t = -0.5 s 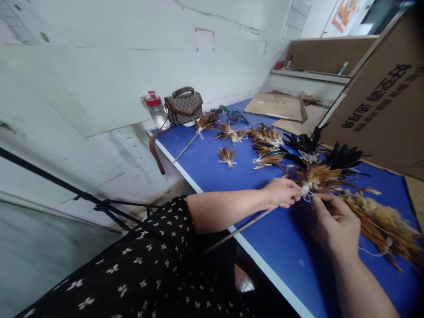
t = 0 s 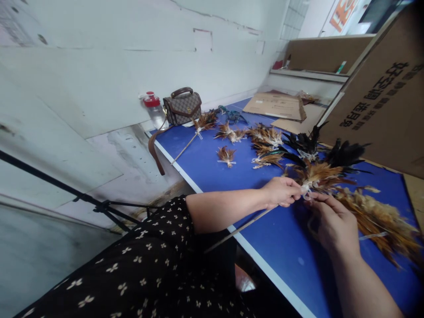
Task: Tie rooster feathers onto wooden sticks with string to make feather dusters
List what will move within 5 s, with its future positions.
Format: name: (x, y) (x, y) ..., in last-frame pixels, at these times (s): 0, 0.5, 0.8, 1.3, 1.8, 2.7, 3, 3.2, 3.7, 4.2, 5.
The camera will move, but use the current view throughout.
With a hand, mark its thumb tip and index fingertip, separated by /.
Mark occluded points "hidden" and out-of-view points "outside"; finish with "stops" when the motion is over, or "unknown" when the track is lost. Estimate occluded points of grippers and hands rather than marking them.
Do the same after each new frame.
wooden stick duster with brown and black feathers: (306, 187) (307, 189) (311, 189) (323, 191) (321, 193) (322, 196) (320, 195) (319, 193) (319, 193) (318, 194) (318, 187)
small brown feather bundle: (226, 156) (226, 156) (226, 156) (226, 156) (249, 162) (330, 182) (331, 183) (332, 180) (337, 182) (333, 183) (338, 177)
white string: (309, 198) (308, 199) (310, 200) (319, 203) (319, 200) (320, 201) (319, 200) (319, 199) (315, 200) (315, 201) (320, 194)
left hand: (317, 190)/(300, 192) (318, 194)/(301, 196) (318, 195)/(306, 197) (322, 195)/(311, 203) (245, 159)/(238, 157) (312, 184)/(303, 186) (314, 190)/(306, 189) (317, 188)/(309, 186) (315, 189)/(313, 197) (311, 192)/(307, 195) (309, 192)/(307, 191)
right hand: (310, 198)/(310, 195) (311, 193)/(311, 199) (313, 197)/(313, 198) (318, 199)/(317, 200) (323, 199)/(322, 198) (325, 199)/(323, 203) (325, 199)/(325, 204) (324, 199)/(322, 202) (321, 198)/(317, 199) (320, 198)/(316, 200) (325, 202)/(318, 199)

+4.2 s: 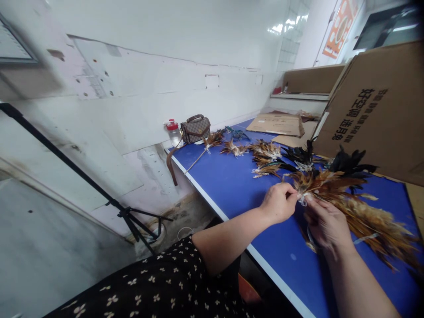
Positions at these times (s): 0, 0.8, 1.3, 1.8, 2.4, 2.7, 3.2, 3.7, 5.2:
wooden stick duster with brown and black feathers: (305, 196) (303, 189) (293, 179) (265, 171) (245, 168) (239, 168) (241, 171) (245, 174) (252, 181)
white string: (303, 201) (303, 194) (294, 196) (280, 192) (260, 188) (264, 198) (260, 193) (272, 196) (273, 205)
left hand: (299, 195)/(297, 198) (298, 194)/(297, 195) (301, 185)/(291, 190) (268, 177)/(264, 182) (247, 173)/(244, 176) (242, 171)/(238, 174) (244, 175)/(240, 178) (246, 179)/(244, 180) (258, 183)/(254, 187)
right hand: (304, 197)/(305, 202) (305, 199)/(304, 199) (298, 201)/(295, 200) (285, 200)/(286, 203) (266, 195)/(267, 199) (290, 182)/(294, 185) (266, 169)/(266, 170) (287, 169)/(290, 166) (261, 176)/(251, 178)

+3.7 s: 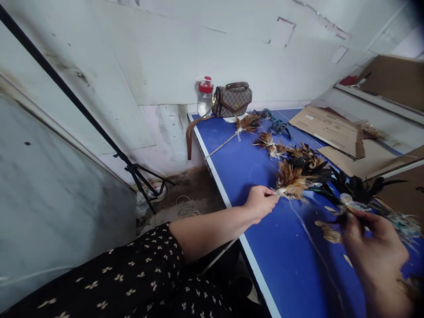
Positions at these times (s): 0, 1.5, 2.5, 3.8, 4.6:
wooden stick duster with brown and black feathers: (281, 192) (292, 210) (282, 199) (265, 175) (268, 179)
small tuft of brown feathers: hidden hidden hidden (302, 175) (294, 184)
white string: (311, 240) (314, 259) (305, 254) (285, 228) (285, 230)
left hand: (280, 199)/(276, 198) (300, 218)/(289, 216) (284, 205)/(279, 204) (265, 179)/(264, 180) (272, 179)/(267, 181)
right hand: (347, 214)/(350, 210) (310, 213)/(294, 208) (324, 207)/(323, 194) (311, 180)/(307, 180) (302, 189)/(302, 188)

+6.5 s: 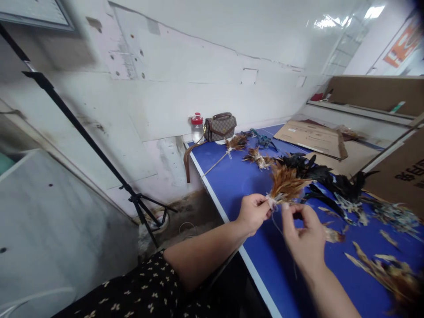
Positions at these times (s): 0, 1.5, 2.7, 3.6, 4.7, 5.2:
white string: (280, 230) (277, 206) (280, 206) (273, 202) (279, 210) (274, 210)
left hand: (279, 201)/(273, 207) (277, 204)/(267, 204) (279, 210)/(271, 206) (272, 200)/(264, 201) (281, 208)/(273, 214) (278, 213)/(270, 219)
right hand: (282, 204)/(286, 210) (279, 206)/(282, 206) (285, 206)/(287, 204) (277, 209)/(278, 214) (279, 213)/(279, 218) (276, 212)/(276, 216)

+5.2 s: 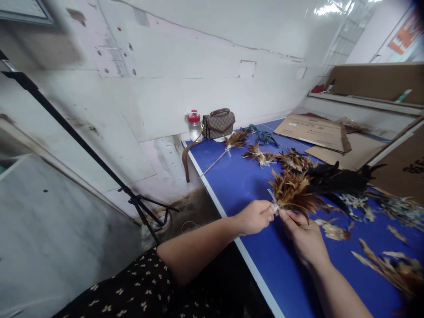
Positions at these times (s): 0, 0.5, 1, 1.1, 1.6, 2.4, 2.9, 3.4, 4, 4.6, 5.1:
wooden stick duster with brown and black feathers: (276, 207) (274, 208) (281, 210) (281, 214) (288, 209) (286, 206) (292, 210) (294, 201) (291, 203) (289, 208) (292, 205)
white string: (276, 209) (276, 211) (282, 213) (282, 216) (288, 212) (286, 209) (290, 212) (291, 205) (289, 208) stops
left hand: (280, 212)/(272, 219) (281, 204)/(274, 214) (286, 215)/(278, 218) (286, 224)/(279, 223) (290, 207)/(286, 217) (291, 205)/(285, 215) (291, 211)/(282, 222) (299, 210)/(287, 204) (295, 207)/(283, 203) (290, 208)/(288, 201) (287, 210)/(294, 202)
right hand: (279, 211)/(278, 215) (278, 210)/(275, 213) (285, 213)/(288, 227) (287, 215)/(294, 233) (291, 210)/(289, 217) (289, 212)/(287, 217) (292, 216)/(293, 226) (290, 208)/(287, 210) (287, 208)/(285, 212) (285, 209)/(286, 213) (286, 207)/(289, 216)

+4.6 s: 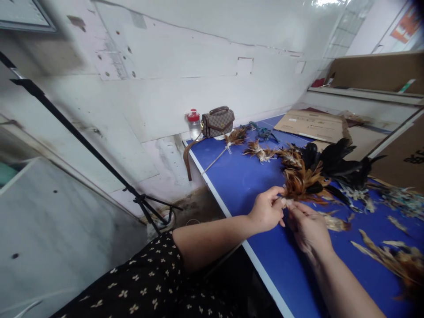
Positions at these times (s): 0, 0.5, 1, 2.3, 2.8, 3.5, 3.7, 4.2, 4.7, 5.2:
left hand: (289, 201)/(288, 195) (287, 203)/(293, 196) (285, 204)/(280, 201) (286, 205)/(277, 200) (294, 205)/(278, 201) (291, 203)/(278, 205) (290, 197)/(277, 200) (291, 200)/(276, 201) (289, 194)/(272, 200) (290, 201)/(273, 205)
right hand: (285, 202)/(287, 206) (285, 201)/(289, 209) (285, 200)/(285, 205) (291, 201)/(300, 215) (289, 199)/(302, 218) (286, 197)/(296, 215) (285, 200)/(287, 208) (288, 196)/(292, 204) (286, 197)/(289, 205) (286, 195)/(299, 210)

